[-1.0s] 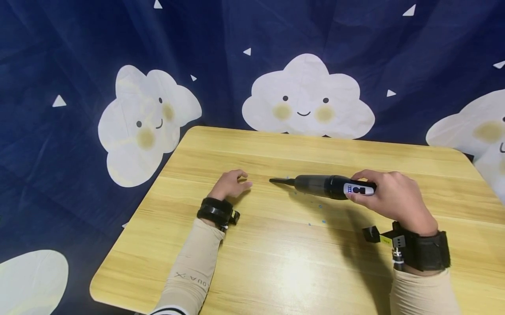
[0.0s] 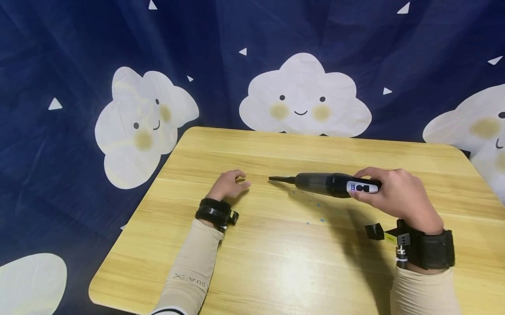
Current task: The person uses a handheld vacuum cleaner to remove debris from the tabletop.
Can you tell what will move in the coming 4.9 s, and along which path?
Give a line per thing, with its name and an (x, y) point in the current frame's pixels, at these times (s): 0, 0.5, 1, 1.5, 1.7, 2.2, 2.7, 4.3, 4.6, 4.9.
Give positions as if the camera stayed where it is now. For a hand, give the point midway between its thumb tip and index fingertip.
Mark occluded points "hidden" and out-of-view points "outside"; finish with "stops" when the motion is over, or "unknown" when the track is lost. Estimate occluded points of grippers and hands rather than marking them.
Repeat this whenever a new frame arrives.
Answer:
black handheld vacuum cleaner: (329, 185) (332, 186) (333, 187) (335, 187) (335, 187) (334, 187) (337, 180) (349, 184) stops
right hand: (355, 188) (357, 188) (358, 189) (360, 189) (360, 189) (359, 189) (362, 185) (373, 186) stops

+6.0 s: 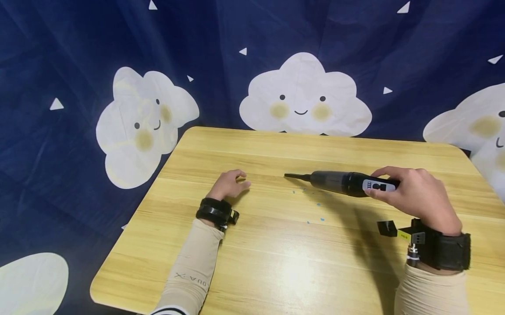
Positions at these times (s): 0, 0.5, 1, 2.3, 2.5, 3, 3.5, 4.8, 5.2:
black handheld vacuum cleaner: (346, 183) (346, 183) (344, 184) (352, 179) (354, 175) (364, 158) (388, 169) (427, 206) (425, 208)
right hand: (369, 186) (371, 186) (368, 187) (378, 183) (381, 179) (395, 166) (425, 176) (474, 208) (469, 208)

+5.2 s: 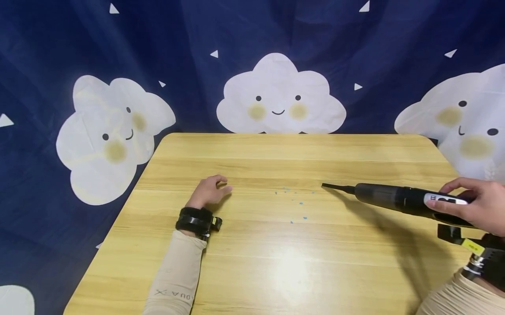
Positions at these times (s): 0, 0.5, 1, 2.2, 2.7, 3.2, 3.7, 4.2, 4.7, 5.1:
black handheld vacuum cleaner: (397, 199) (395, 199) (394, 198) (361, 187) (358, 188) (357, 189) (357, 189) (356, 189) (355, 188) (350, 187)
right hand: (435, 196) (434, 197) (431, 196) (392, 189) (388, 189) (387, 190) (387, 190) (385, 189) (384, 189) (378, 188)

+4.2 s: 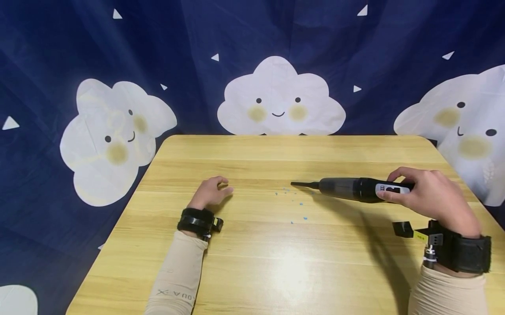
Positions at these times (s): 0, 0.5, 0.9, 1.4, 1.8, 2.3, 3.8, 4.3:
black handheld vacuum cleaner: (355, 189) (354, 188) (350, 187) (342, 187) (339, 187) (339, 186) (394, 200) (390, 201)
right hand: (384, 190) (382, 189) (377, 188) (368, 187) (365, 188) (365, 187) (432, 197) (426, 197)

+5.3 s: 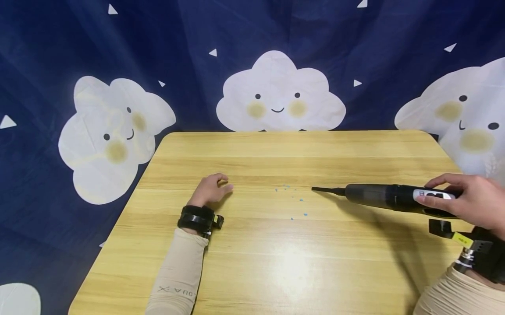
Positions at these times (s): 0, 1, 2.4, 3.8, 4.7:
black handheld vacuum cleaner: (387, 196) (368, 193) (367, 193) (367, 197) (364, 196)
right hand: (423, 192) (399, 190) stops

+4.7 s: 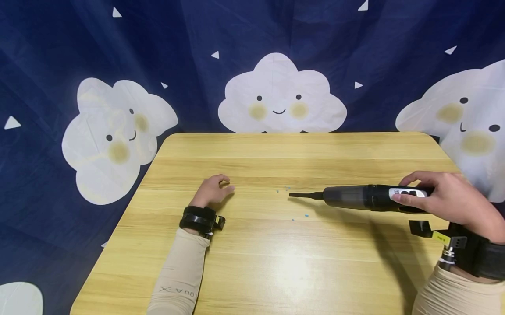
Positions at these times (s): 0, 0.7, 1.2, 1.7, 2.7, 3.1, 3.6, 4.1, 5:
black handheld vacuum cleaner: (365, 197) (359, 197) (355, 199) (356, 198) (358, 199) (364, 196) (364, 193) (354, 191) (343, 190)
right hand: (398, 193) (394, 193) (388, 196) (390, 194) (393, 195) (401, 193) (397, 191) (385, 190) (372, 189)

